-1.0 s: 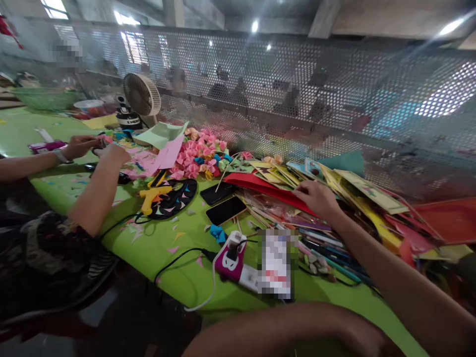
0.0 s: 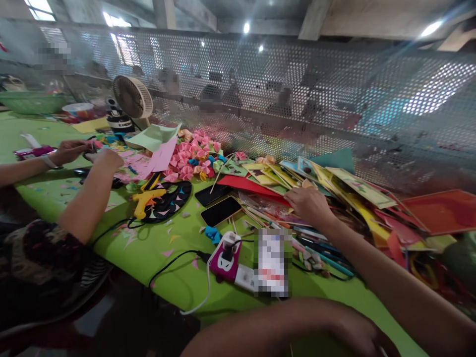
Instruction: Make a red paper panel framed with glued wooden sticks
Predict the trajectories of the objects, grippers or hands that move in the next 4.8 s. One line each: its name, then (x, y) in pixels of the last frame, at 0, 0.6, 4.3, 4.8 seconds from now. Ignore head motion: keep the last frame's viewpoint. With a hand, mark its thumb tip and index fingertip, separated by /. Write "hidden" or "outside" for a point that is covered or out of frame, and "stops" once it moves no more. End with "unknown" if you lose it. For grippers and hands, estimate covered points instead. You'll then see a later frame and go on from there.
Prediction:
red paper sheet: (254, 188) (268, 181) outside outside
left hand: outside outside (335, 355)/(315, 314) (337, 352)/(316, 312)
right hand: (287, 197)/(286, 201) (305, 167)/(301, 171) unknown

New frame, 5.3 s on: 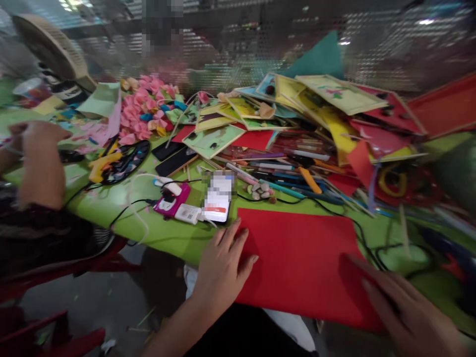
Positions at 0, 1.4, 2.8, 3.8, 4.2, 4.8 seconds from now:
red paper sheet: (301, 263) (293, 258) (301, 253) (306, 257) (297, 249) (294, 239)
left hand: (251, 253)/(246, 231) (250, 250)/(248, 230) (279, 282)/(291, 256) (265, 284)/(289, 251) (266, 284)/(291, 245) (344, 342)/(328, 274)

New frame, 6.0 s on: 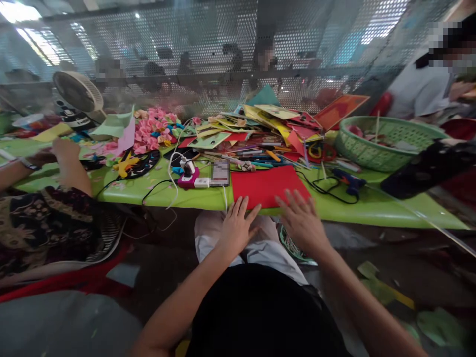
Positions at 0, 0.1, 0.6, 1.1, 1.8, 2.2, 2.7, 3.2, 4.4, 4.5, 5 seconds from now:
red paper sheet: (269, 186) (270, 185) (268, 186) (274, 185) (276, 193) (278, 197) (279, 194) (276, 190) (280, 200) (279, 198) (276, 193)
left hand: (258, 226)/(259, 205) (256, 226)/(257, 206) (253, 223)/(257, 204) (262, 215)/(261, 203) (278, 217)/(275, 196) (277, 217)/(277, 198) (276, 215)/(276, 190) (243, 170)/(244, 171) (242, 162)/(244, 164) (242, 163)/(244, 163) (270, 195)/(267, 179)
right hand: (280, 216)/(275, 200) (265, 224)/(258, 205) (311, 219)/(307, 201) (289, 214)/(284, 200) (264, 182)/(256, 177) (263, 179)/(263, 174) (270, 168)/(273, 172) (270, 164)/(274, 172) (270, 180)/(273, 185) (270, 180)/(273, 185) (267, 173)/(268, 176)

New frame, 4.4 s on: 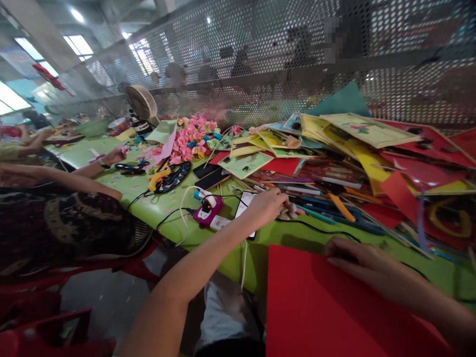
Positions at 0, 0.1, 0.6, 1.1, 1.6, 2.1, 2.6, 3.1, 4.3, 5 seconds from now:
red paper sheet: (342, 307) (340, 301) (336, 288) (338, 285) (338, 272) (327, 272) (322, 261) (325, 265) (331, 269) (329, 269)
orange utility knife: (341, 206) (341, 206) (341, 206) (341, 206) (341, 206) (341, 206) (341, 206) (339, 202) hidden (335, 193)
left hand: (282, 204)/(285, 204) (282, 205)/(286, 204) (324, 300)/(323, 257) (319, 307)/(319, 261) (296, 279)/(316, 257) (309, 294)/(318, 256) (328, 348)/(347, 302) (325, 356)/(350, 315) outside/(353, 314) (333, 356)/(352, 314)
right hand: (327, 257)/(332, 264) (327, 256)/(331, 263) (323, 236)/(324, 237) (316, 228)/(312, 229) (296, 351)/(284, 290) outside/(392, 342) (397, 356)/(376, 314) (342, 213)/(338, 200) unknown

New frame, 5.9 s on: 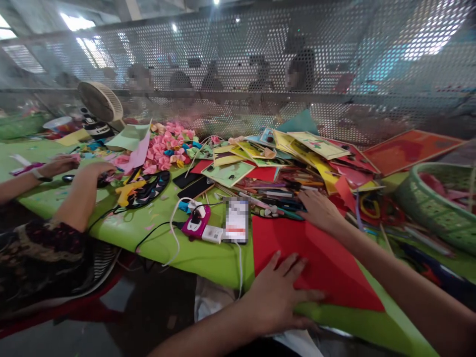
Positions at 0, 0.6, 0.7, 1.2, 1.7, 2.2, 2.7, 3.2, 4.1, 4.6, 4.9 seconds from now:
red paper sheet: (311, 260) (309, 258) (310, 258) (306, 255) (309, 252) (301, 253) hidden hidden hidden hidden (304, 252)
blue utility knife: (297, 200) (293, 199) (294, 197) (383, 220) outside outside outside outside outside outside (426, 354)
left hand: (319, 326)/(330, 290) (321, 326)/(330, 291) (321, 326)/(331, 291) (319, 330)/(329, 290) (343, 300)/(343, 270) (351, 289)/(359, 268) unknown
right hand: (299, 209)/(297, 202) (298, 206)/(296, 201) (298, 203)/(299, 198) (387, 219)/(376, 213) outside/(455, 338) outside/(439, 335) outside/(427, 331) outside/(424, 328) outside/(416, 324) outside/(401, 320) outside/(390, 315)

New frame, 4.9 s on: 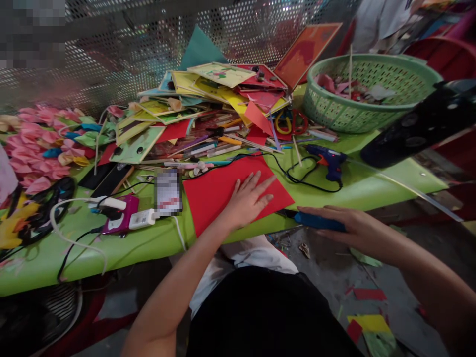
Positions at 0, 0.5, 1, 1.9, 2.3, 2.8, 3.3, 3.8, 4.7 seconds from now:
blue utility knife: (315, 220) (319, 226) (312, 231) (294, 236) (281, 241) (262, 248) (263, 248) (254, 255) (238, 269)
left hand: (270, 199)/(273, 180) (260, 213)/(264, 192) (261, 213)/(265, 192) (249, 209)/(253, 188) (249, 209)/(252, 188) (250, 210)/(253, 188) (240, 217)/(243, 194) stops
right hand: (316, 229)/(298, 207) (319, 234)/(301, 211) (310, 240)/(292, 216) (297, 245)/(280, 219) (285, 251)/(269, 225) (265, 257)/(252, 231) (265, 258)/(252, 231) (253, 266)/(240, 237) (238, 279)/(222, 253)

